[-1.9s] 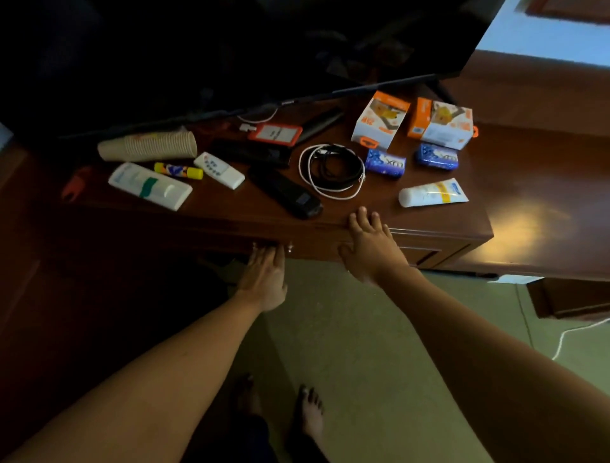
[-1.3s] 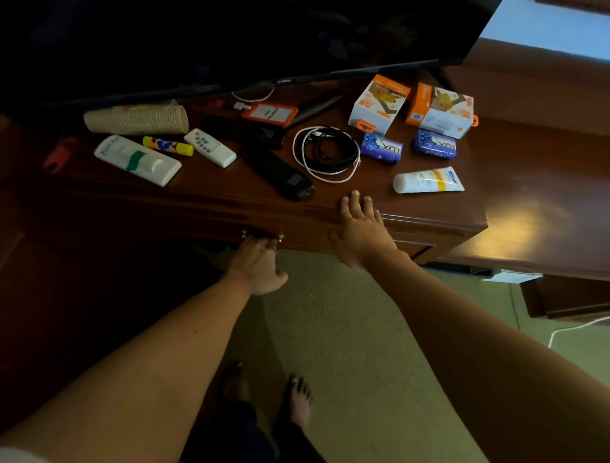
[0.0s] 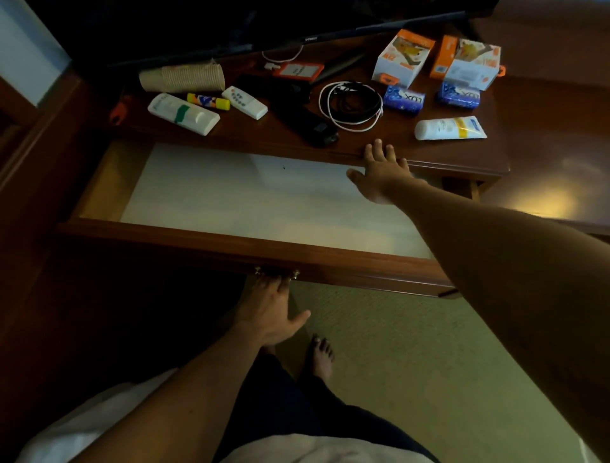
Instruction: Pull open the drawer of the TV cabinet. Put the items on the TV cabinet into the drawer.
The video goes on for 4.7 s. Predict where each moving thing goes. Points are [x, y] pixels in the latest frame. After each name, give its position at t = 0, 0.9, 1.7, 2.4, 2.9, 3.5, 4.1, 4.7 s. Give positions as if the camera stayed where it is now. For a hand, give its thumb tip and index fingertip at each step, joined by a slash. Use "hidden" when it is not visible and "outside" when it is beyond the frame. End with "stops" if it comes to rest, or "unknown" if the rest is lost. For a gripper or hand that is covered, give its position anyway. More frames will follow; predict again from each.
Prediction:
wooden drawer with white lining: [272, 212] [270, 232] [269, 238] [269, 240] [369, 217] stops
orange and white charger box: [403, 59] [403, 59] [403, 59] [403, 59] [403, 59] [403, 59] [416, 44] [413, 59]
left hand: [311, 310]/[287, 273] [307, 345]/[283, 311] [306, 363]/[282, 325] [307, 374]/[283, 328] [331, 272]/[325, 237] [392, 114]/[401, 92] [434, 62]/[420, 39] [402, 63]/[421, 53]
right hand: [349, 169]/[369, 143] [349, 173]/[370, 147] [351, 175]/[371, 149] [351, 181]/[371, 159] [354, 191]/[362, 175] [439, 127]/[441, 111] [463, 42]/[476, 37] [467, 43]/[475, 53]

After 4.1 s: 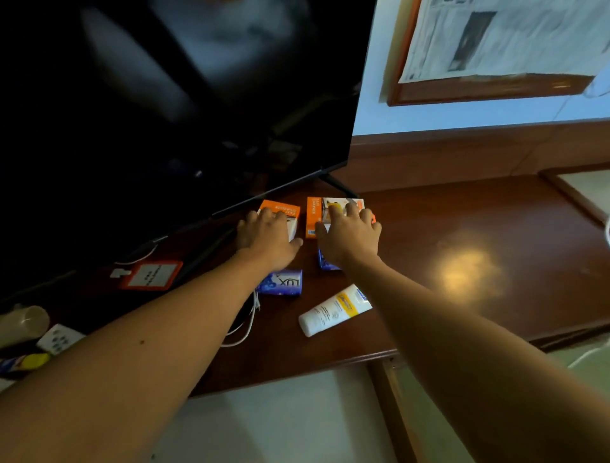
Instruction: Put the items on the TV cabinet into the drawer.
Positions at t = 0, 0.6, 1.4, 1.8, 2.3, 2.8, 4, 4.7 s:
orange and white charger box: [279, 218] [282, 229] [286, 231] [292, 226] [290, 352] outside outside outside
orange and white charger box: [335, 215] [343, 216] [328, 208] [343, 204] [366, 360] outside outside outside
left hand: [300, 239]/[280, 215] [268, 242]/[285, 228] [306, 223]/[271, 211] [325, 228]/[277, 210] [331, 383]/[264, 324] outside outside [279, 297]/[288, 255]
right hand: [320, 221]/[333, 207] [326, 215]/[340, 213] [311, 213]/[343, 195] [330, 212]/[359, 199] [352, 397]/[394, 351] outside outside [341, 278]/[337, 244]

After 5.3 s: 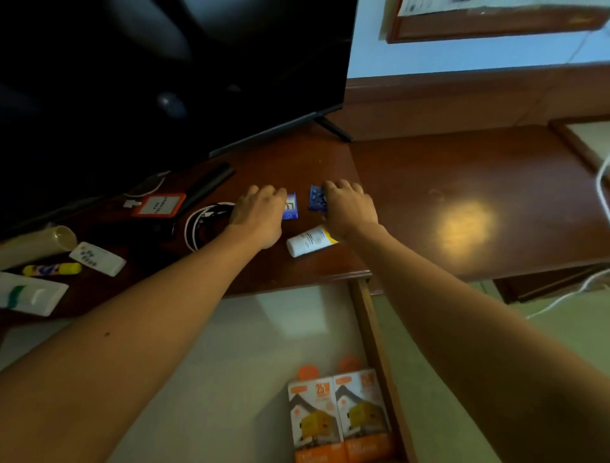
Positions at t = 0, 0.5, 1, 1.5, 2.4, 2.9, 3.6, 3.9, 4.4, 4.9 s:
blue Lux soap bar: [284, 206] [303, 315] [297, 336] [294, 338] [300, 344] [299, 350] stops
blue Lux soap bar: [323, 199] [340, 304] [326, 326] [333, 335] [342, 334] [347, 334] stops
black rectangular remote: [133, 230] [133, 230] [133, 230] [133, 230] [133, 230] [133, 230] [137, 229] [135, 215] [168, 286] [196, 401]
black rounded remote: [160, 262] [160, 262] [160, 262] [160, 262] [160, 262] [160, 262] [146, 259] [150, 260] [206, 318] [240, 407]
left hand: [276, 221]/[281, 185] [298, 331]/[301, 293] [291, 349]/[298, 320] [285, 343]/[283, 320] [281, 340]/[278, 314] [158, 280]/[158, 264] [129, 239]/[134, 215] [130, 228]/[127, 201] [170, 306]/[157, 290] [202, 411]/[185, 393]
right hand: [324, 218]/[327, 187] [344, 333]/[344, 295] [333, 339]/[327, 313] [335, 344]/[327, 328] [312, 335]/[308, 320] [204, 295]/[201, 283] [153, 271]/[154, 245] [147, 273]/[160, 251] [194, 333]/[217, 317] [230, 421]/[244, 384]

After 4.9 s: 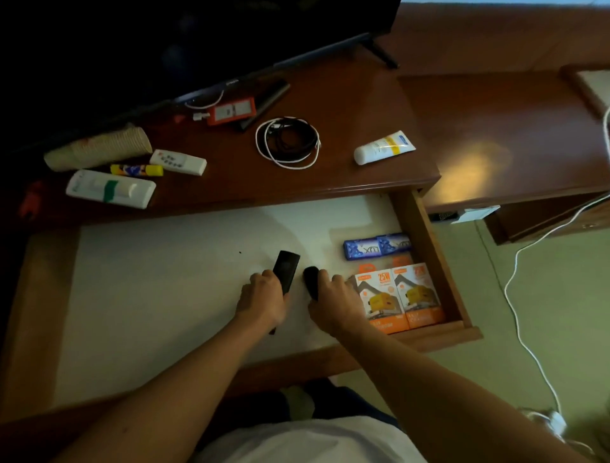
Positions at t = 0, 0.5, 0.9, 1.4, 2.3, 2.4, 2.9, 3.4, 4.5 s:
black rectangular remote: [279, 286] [289, 303] [299, 301] [314, 299] [327, 301] [315, 310] stops
black rounded remote: [317, 291] [326, 293] [336, 307] [347, 302] [353, 303] [353, 301] [330, 303] stops
white remote with green band: [111, 189] [111, 189] [111, 189] [111, 189] [111, 189] [111, 189] [111, 189] [122, 189] [156, 187]
small white remote: [178, 162] [178, 162] [178, 162] [178, 162] [178, 162] [178, 162] [178, 162] [169, 157] [208, 172]
left hand: [289, 292]/[269, 281] [304, 304]/[281, 263] [308, 302]/[287, 258] [320, 303]/[304, 260] [327, 303]/[302, 261] [316, 292]/[288, 259] [127, 192]/[97, 194] [130, 172]/[61, 188] [164, 173]/[138, 189]
right hand: [313, 299]/[320, 273] [321, 304]/[322, 260] [313, 293]/[313, 270] [335, 284]/[334, 267] [334, 282]/[331, 265] [325, 276]/[323, 262] [190, 185]/[186, 167] [180, 174]/[176, 148] [217, 190]/[221, 162]

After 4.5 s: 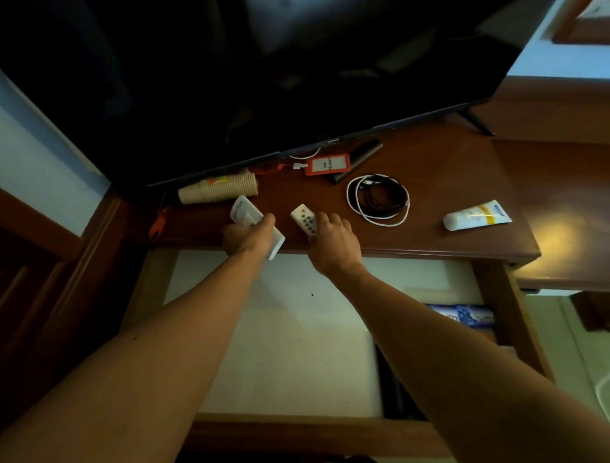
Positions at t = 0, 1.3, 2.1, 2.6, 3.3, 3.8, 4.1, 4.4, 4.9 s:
white remote with green band: [257, 227] [335, 364] [345, 377] stops
small white remote: [308, 222] [368, 393] stops
stack of paper cups: [218, 188] [218, 188] [218, 188] [218, 188] [228, 192] [269, 227] [288, 298] [292, 344] [304, 359]
yellow glue stick: [245, 210] [245, 210] [245, 210] [245, 210] [247, 211] [298, 247] [318, 306] [323, 340] [327, 383]
left hand: [270, 218]/[242, 227] [353, 379]/[327, 349] [337, 355]/[318, 332] [227, 227]/[223, 211] [219, 209]/[214, 184] [273, 241]/[256, 224] [297, 307]/[279, 299] [305, 344]/[283, 314] [311, 360]/[289, 306]
right hand: [311, 238]/[318, 213] [372, 380]/[371, 361] [360, 356]/[357, 340] [259, 230]/[263, 223] [253, 219]/[251, 208] [292, 258]/[295, 241] [312, 317]/[319, 292] [325, 352]/[325, 332] [325, 364]/[328, 356]

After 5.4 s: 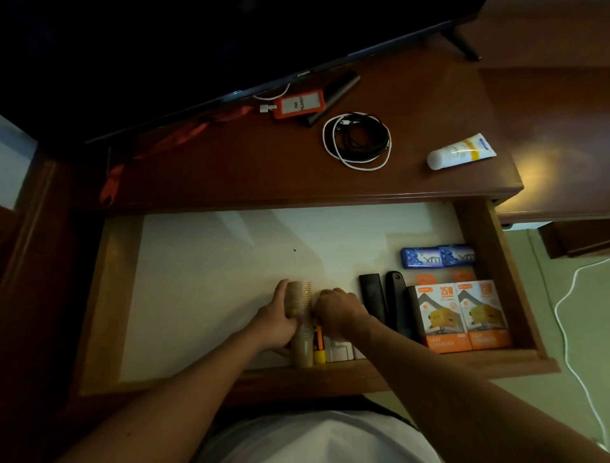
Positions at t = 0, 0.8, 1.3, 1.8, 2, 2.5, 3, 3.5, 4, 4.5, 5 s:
stack of paper cups: [300, 323] [301, 307] stops
white and yellow tube: [461, 152] [461, 152] [476, 143] [450, 124] [449, 124] [430, 118] [382, 134] [281, 241] [264, 303] [274, 333] [280, 337]
slim black remote: [333, 96] [333, 96] [338, 86] [333, 91] [338, 92] [371, 78] [322, 110] [244, 245] [234, 311] [237, 318] [245, 318]
left hand: [302, 317]/[292, 275] [311, 211]/[309, 191] [356, 93]/[352, 79] [335, 101]/[335, 82] [338, 102]/[336, 85] [373, 80]/[370, 58] [329, 117]/[315, 110] [241, 251]/[234, 243] [237, 308]/[224, 298] [244, 305]/[234, 270] [249, 307]/[238, 272]
right hand: [319, 316]/[319, 311] [343, 225]/[338, 217] [445, 138]/[471, 138] [431, 130]/[456, 120] [430, 126]/[454, 119] [424, 123]/[447, 112] [372, 146]/[392, 143] [265, 261]/[289, 247] [255, 325]/[270, 305] [256, 322]/[268, 290] [262, 320]/[272, 294]

